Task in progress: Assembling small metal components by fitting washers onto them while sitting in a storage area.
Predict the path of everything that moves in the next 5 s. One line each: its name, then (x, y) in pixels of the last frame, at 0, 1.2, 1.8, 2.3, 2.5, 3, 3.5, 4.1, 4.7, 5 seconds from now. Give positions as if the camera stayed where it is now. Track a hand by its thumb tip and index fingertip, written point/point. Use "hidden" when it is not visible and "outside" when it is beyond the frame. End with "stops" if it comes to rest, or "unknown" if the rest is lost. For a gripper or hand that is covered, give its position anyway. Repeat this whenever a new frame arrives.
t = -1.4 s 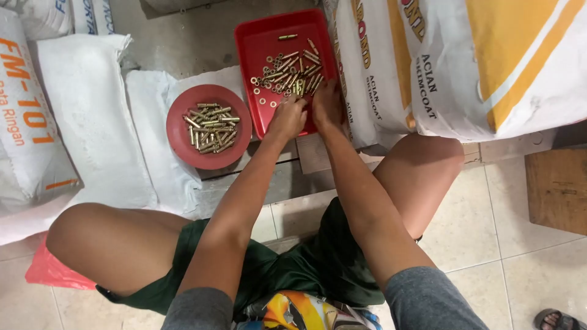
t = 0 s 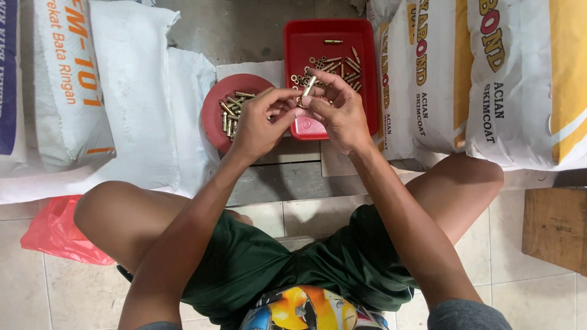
brass anchor bolt: (309, 87) (285, 90) (284, 93) (286, 96) (287, 96) (283, 92) (288, 94) (289, 93) (284, 94) (273, 91)
small brass washer: (309, 106) (309, 106) hidden hidden hidden (309, 76) (300, 93) (299, 90) (294, 90) (282, 88)
left hand: (301, 110)/(302, 90) (271, 92)/(276, 89) (273, 95)/(276, 90) (276, 97)/(279, 92) (276, 98)/(279, 93) (270, 92)/(279, 92) (278, 95)/(288, 87) (282, 95)/(289, 92) (277, 99)/(287, 99) (265, 96)/(271, 97)
right hand: (304, 100)/(311, 68) (310, 103)/(306, 91) (312, 121)/(315, 117) (312, 121)/(315, 114) (312, 123)/(315, 115) (313, 78)/(315, 74) (304, 93)/(304, 84) (298, 99)/(302, 81) (325, 79)/(327, 56) (350, 98)/(353, 88)

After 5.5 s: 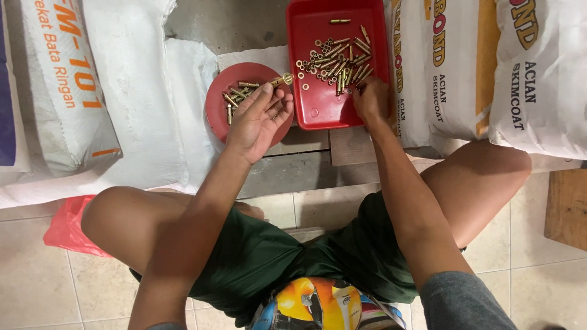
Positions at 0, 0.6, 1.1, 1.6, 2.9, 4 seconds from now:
brass anchor bolt: (278, 82) (298, 86) (297, 87) (300, 87) (304, 87) (299, 84)
small brass washer: (288, 79) (310, 86) (309, 87) (312, 85) (315, 86) (312, 82)
left hand: (270, 86)/(278, 85) (283, 88)/(292, 81) (282, 89)/(290, 79) (284, 90)/(291, 80) (285, 90)/(292, 79) (285, 88)/(289, 73)
right hand: (353, 92)/(358, 87) (315, 94)/(317, 82) (312, 91)/(314, 85) (324, 81)/(321, 81) (322, 92)/(322, 79) (319, 83)/(317, 75)

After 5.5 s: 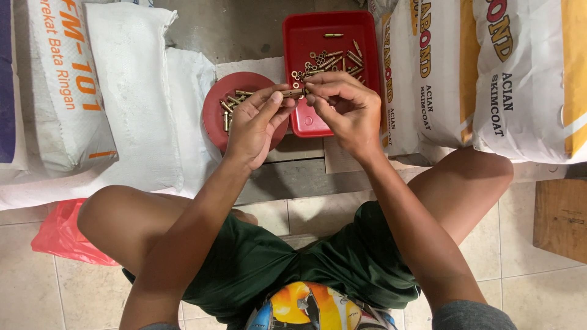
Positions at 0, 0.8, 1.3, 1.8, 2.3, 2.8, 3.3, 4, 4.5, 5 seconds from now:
small brass hex nut: (308, 92) (314, 91) (316, 95) (314, 89) (317, 95) (315, 92) (315, 97) stops
right hand: (310, 96)/(311, 87) (311, 95)/(313, 83) (313, 102)/(322, 93) (314, 95)/(316, 81) (311, 97)/(321, 95) (316, 101)/(312, 86) (314, 103)/(314, 91) (314, 106)/(312, 93) (327, 82)/(319, 102) (314, 104)/(314, 97)

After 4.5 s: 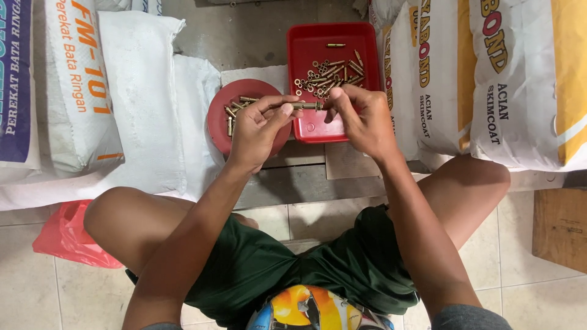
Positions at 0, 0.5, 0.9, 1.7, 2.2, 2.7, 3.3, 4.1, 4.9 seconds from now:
left hand: (290, 104)/(295, 95) (289, 104)/(294, 96) (291, 106)/(294, 93) (296, 112)/(301, 101) (296, 115)/(302, 105) (291, 104)/(300, 101) (294, 108)/(296, 100) (286, 102)/(294, 98) (292, 110)/(296, 123)
right hand: (330, 90)/(323, 109) (318, 110)/(318, 104) (317, 110)/(315, 101) (317, 119)/(317, 105) (314, 111)/(314, 118) (314, 117)/(315, 100) (313, 109)/(313, 103) (314, 113)/(315, 101) (311, 113)/(312, 110)

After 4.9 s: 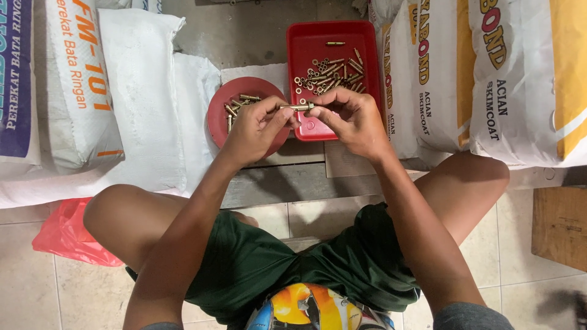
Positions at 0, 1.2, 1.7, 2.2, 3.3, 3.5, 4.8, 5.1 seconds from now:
brass anchor bolt: hidden hidden hidden (329, 105) (300, 83) (298, 88) (284, 101) (285, 102)
left hand: (292, 106)/(295, 120) (249, 125)/(234, 104) (306, 107)/(309, 98) (324, 121)/(328, 115) (295, 78)/(301, 74) (291, 77)/(301, 79) (277, 113)/(278, 104) (280, 113)/(281, 104)
right hand: (311, 110)/(312, 108) (294, 101)/(296, 86) (335, 104)/(339, 96) (338, 113)/(336, 105) (309, 96)/(307, 88) (310, 104)/(307, 94) (323, 110)/(323, 103) (308, 113)/(301, 103)

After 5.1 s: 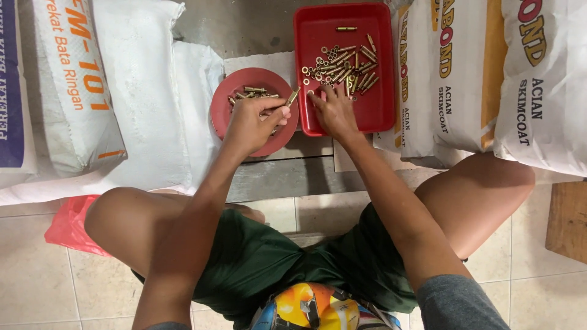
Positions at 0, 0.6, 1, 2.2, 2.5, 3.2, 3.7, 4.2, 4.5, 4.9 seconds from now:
brass anchor bolt: (293, 97) (301, 102) (300, 105) (305, 93) (305, 96) (291, 102) (300, 100) (297, 100) stops
small brass washer: (310, 93) hidden hidden (312, 87) (311, 91) (297, 96) (306, 95) (303, 93) stops
small brass hex nut: hidden hidden hidden hidden hidden (332, 93) (332, 93) (332, 87) (333, 82) (333, 75)
left hand: (288, 110)/(289, 99) (291, 115)/(298, 104) (290, 116)/(298, 107) (300, 103)/(303, 91) (301, 104)/(304, 92) (289, 109)/(289, 98) (297, 107)/(298, 96) (294, 107)/(295, 96) (292, 108)/(295, 97) (288, 109)/(292, 99)
right hand: (316, 105)/(310, 94) (319, 110)/(320, 104) (319, 112)/(321, 104) (317, 89)/(318, 77) (316, 92)/(317, 78) (348, 103)/(351, 98) (341, 107)/(345, 103) (332, 100)/(333, 95) (331, 101)/(330, 95) (334, 77)/(332, 69)

